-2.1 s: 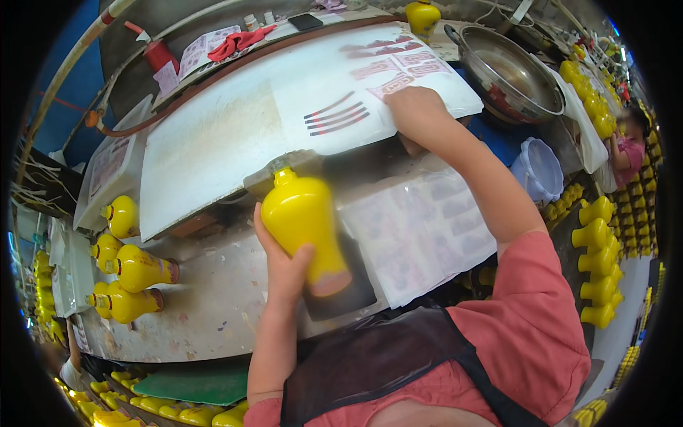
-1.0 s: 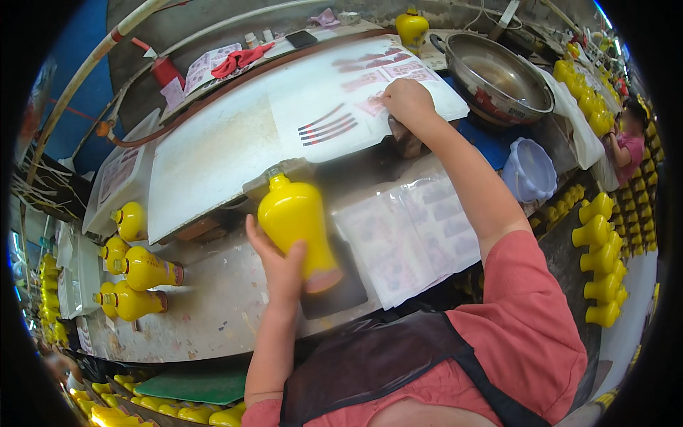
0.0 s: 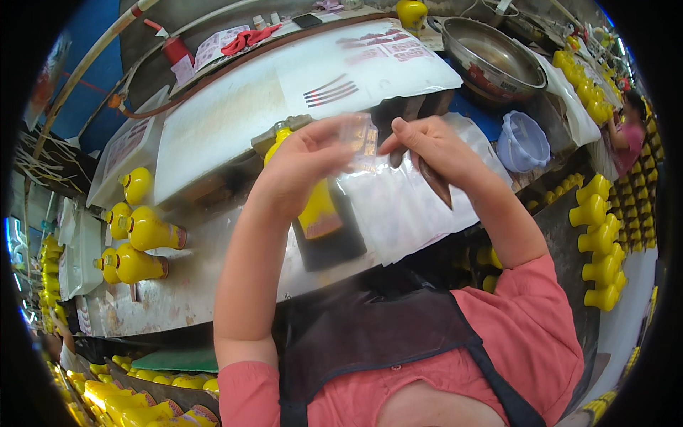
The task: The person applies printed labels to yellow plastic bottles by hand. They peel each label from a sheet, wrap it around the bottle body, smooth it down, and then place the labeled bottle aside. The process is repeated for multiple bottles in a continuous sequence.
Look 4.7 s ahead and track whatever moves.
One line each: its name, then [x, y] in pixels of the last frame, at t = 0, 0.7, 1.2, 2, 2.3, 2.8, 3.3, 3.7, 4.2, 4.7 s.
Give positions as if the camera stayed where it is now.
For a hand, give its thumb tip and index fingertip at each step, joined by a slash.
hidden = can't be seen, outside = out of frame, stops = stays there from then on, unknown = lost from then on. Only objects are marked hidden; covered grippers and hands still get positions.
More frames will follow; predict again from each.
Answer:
translucent printed label: [361, 141] [305, 179] [304, 174] [303, 177] [299, 174] [302, 175] [302, 176] [299, 175] [300, 173] [293, 173]
flat brown scraper: [432, 178] [350, 200] [342, 183] [342, 201] [343, 203] [363, 229] [373, 226] [364, 229] stops
left hand: [354, 151]/[357, 122] [309, 242]/[287, 205] [314, 205]/[270, 173] [312, 197]/[286, 156] [311, 194]/[268, 157] [300, 200]/[264, 175] [297, 199]/[261, 170] [305, 183]/[299, 150] [306, 181]/[299, 148] [304, 182]/[274, 144]
right hand: [387, 125]/[382, 150] [304, 177]/[305, 168] [306, 147]/[303, 135] [310, 174]/[296, 153] [309, 173]/[295, 136] [324, 198]/[334, 144] [330, 194]/[330, 152] [317, 191]/[327, 149] [317, 193]/[327, 148] [321, 195]/[328, 146]

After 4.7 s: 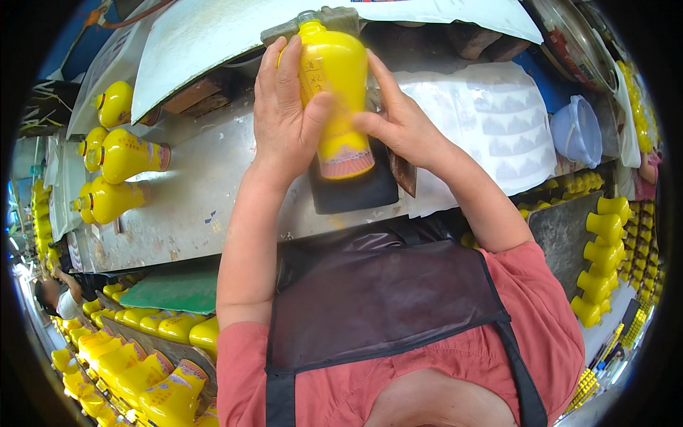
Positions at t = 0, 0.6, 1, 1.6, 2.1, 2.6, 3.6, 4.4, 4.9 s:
translucent printed label: [317, 81] [320, 85] [326, 85] [325, 88] [327, 87] [333, 86] [331, 84] stops
flat brown scraper: [403, 171] [404, 172] [407, 171] [388, 136] [390, 130] [400, 161] [389, 143] [396, 162] [408, 168]
left hand: [331, 96]/[295, 40] [327, 103]/[278, 50] [337, 106]/[284, 50] [338, 108]/[274, 65] [350, 116]/[279, 60] [327, 122]/[277, 81] [336, 93]/[319, 45] [312, 102]/[269, 68] [318, 126]/[281, 86]
right hand: [352, 117]/[368, 53] [354, 121]/[370, 56] [357, 121]/[369, 55] [326, 74]/[349, 31] [327, 64]/[344, 35] [355, 109]/[366, 47] [339, 75]/[348, 34] [346, 102]/[363, 47] [357, 119]/[372, 56]

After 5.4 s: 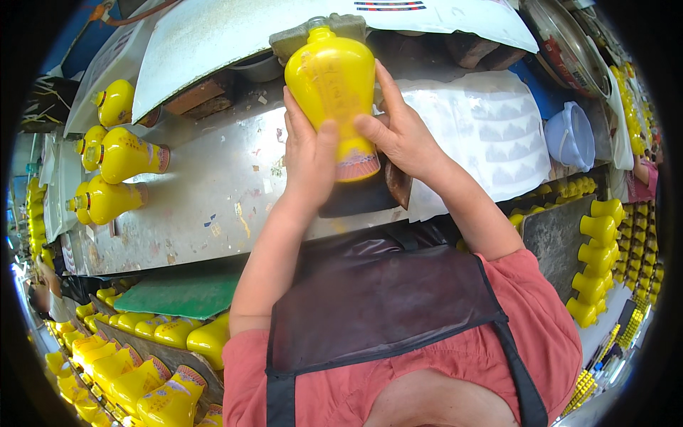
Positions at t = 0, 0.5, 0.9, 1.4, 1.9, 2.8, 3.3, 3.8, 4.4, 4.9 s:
flat brown scraper: [399, 184] [402, 183] [399, 183] [398, 183] [399, 182] [405, 169] [400, 137] [402, 132] [408, 136] [398, 70]
left hand: [332, 119]/[289, 86] [325, 121]/[292, 84] [332, 124]/[289, 88] [333, 123]/[291, 84] [321, 119]/[290, 86] [333, 126]/[279, 83] [347, 111]/[316, 54] [354, 114]/[324, 63] [355, 115]/[320, 57] [352, 116]/[303, 50]
right hand: [355, 120]/[376, 66] [357, 121]/[375, 67] [356, 123]/[375, 67] [355, 123]/[374, 67] [361, 118]/[372, 69] [370, 114]/[380, 61] [349, 93]/[326, 57] [350, 95]/[328, 59] [353, 96]/[332, 51] [395, 55]/[381, 40]

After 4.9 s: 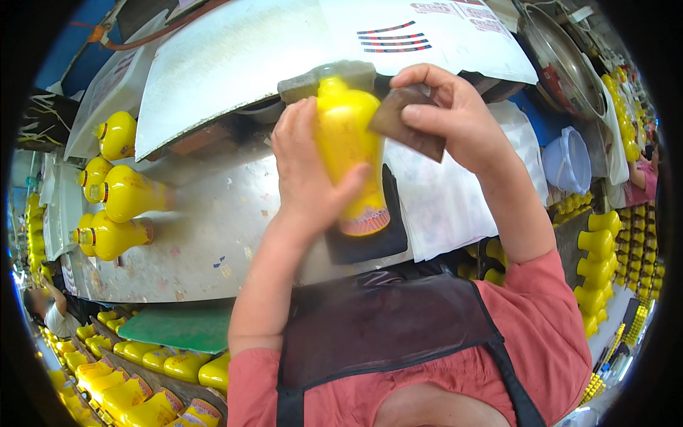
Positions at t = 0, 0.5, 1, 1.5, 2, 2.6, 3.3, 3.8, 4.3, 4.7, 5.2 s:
translucent printed label: [343, 140] [346, 140] [343, 139] [340, 137] [343, 134] [344, 142] [359, 143] [366, 145] [363, 143] [353, 140] [341, 142]
flat brown scraper: [408, 124] [361, 222] [410, 196] [405, 214] [413, 212] [368, 124] [336, 88] [328, 99] [344, 219] [352, 194] [402, 165]
left hand: [360, 165]/[313, 100] [331, 180]/[294, 138] [332, 185]/[293, 140] [330, 179]/[297, 138] [336, 182]/[301, 137] [351, 157]/[292, 113] [310, 107]/[320, 96] [302, 108]/[304, 90] [315, 104]/[309, 86] [331, 103]/[319, 88] [308, 109]/[311, 94]
right hand: [406, 108]/[391, 91] [385, 210]/[378, 211] [398, 163]/[390, 148] [368, 174]/[364, 133] [374, 169]/[366, 136] [368, 126]/[364, 100] [334, 74]/[331, 59] [329, 86]/[332, 75] [367, 220]/[350, 220] [371, 220]/[357, 213] [389, 168]/[397, 155]

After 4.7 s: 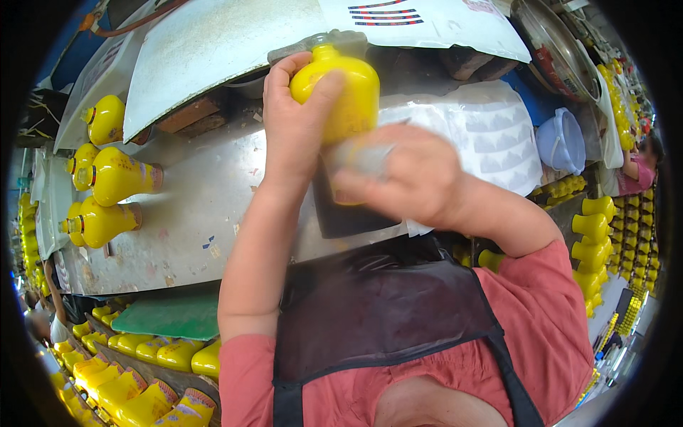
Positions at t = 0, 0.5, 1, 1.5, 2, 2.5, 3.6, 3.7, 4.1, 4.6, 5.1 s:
translucent printed label: [345, 109] [332, 112] [333, 112] [349, 111] [352, 110] [341, 104] [319, 106] [318, 107] [326, 109] [334, 109] [341, 111]
flat brown scraper: [344, 160] [395, 131] [357, 41] [343, 41] [342, 33] hidden [374, 172] [375, 177] [388, 113] [353, 61] [351, 49]
left hand: [322, 71]/[309, 59] [298, 77]/[301, 65] [300, 84]/[299, 67] [339, 95]/[298, 67] [320, 75]/[301, 60] [285, 72]/[297, 62] [331, 109]/[277, 83] [343, 120]/[274, 85] [356, 140]/[276, 94] [366, 144]/[280, 89] [367, 143]/[283, 87]
right hand: [364, 187]/[350, 179] [382, 135]/[390, 120] [358, 50]/[356, 23] [340, 35]/[334, 18] [339, 26]/[333, 12] [365, 133]/[334, 124] [395, 177]/[397, 176] [393, 178]/[395, 172] [392, 116]/[400, 93] [362, 55]/[362, 33] [356, 33]/[354, 16]

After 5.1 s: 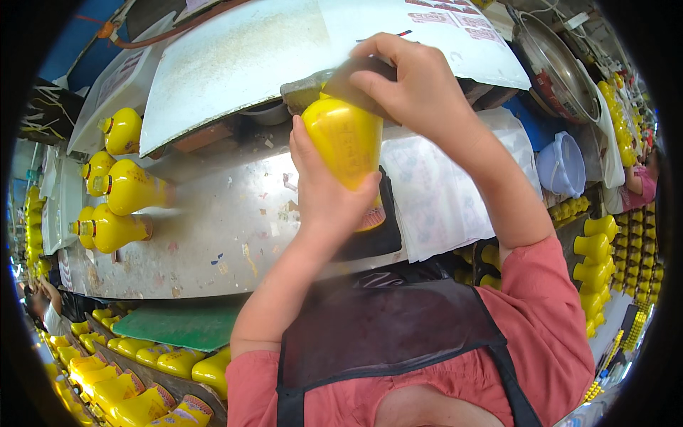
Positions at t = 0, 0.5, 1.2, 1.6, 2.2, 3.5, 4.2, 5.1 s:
yellow vase-shaped bottle: [348, 153] [349, 153] [341, 149] [338, 150] [339, 151] [336, 150] [336, 152] [333, 160]
flat brown scraper: [357, 85] [323, 86] [363, 206] [362, 205] [374, 119] [407, 172] [457, 135] [452, 54]
left hand: [371, 174]/[294, 118] [371, 175]/[294, 119] [373, 224]/[311, 149] [356, 213]/[315, 157] [356, 212]/[312, 160] [351, 218]/[304, 163] [339, 167]/[292, 129] [334, 180]/[290, 136]
right hand: [361, 71]/[360, 53] [324, 75]/[324, 64] [380, 221]/[374, 215] [375, 209]/[379, 209] [378, 123]/[381, 102] [414, 164]/[411, 150] [450, 85]/[447, 83] [445, 27]/[448, 24]

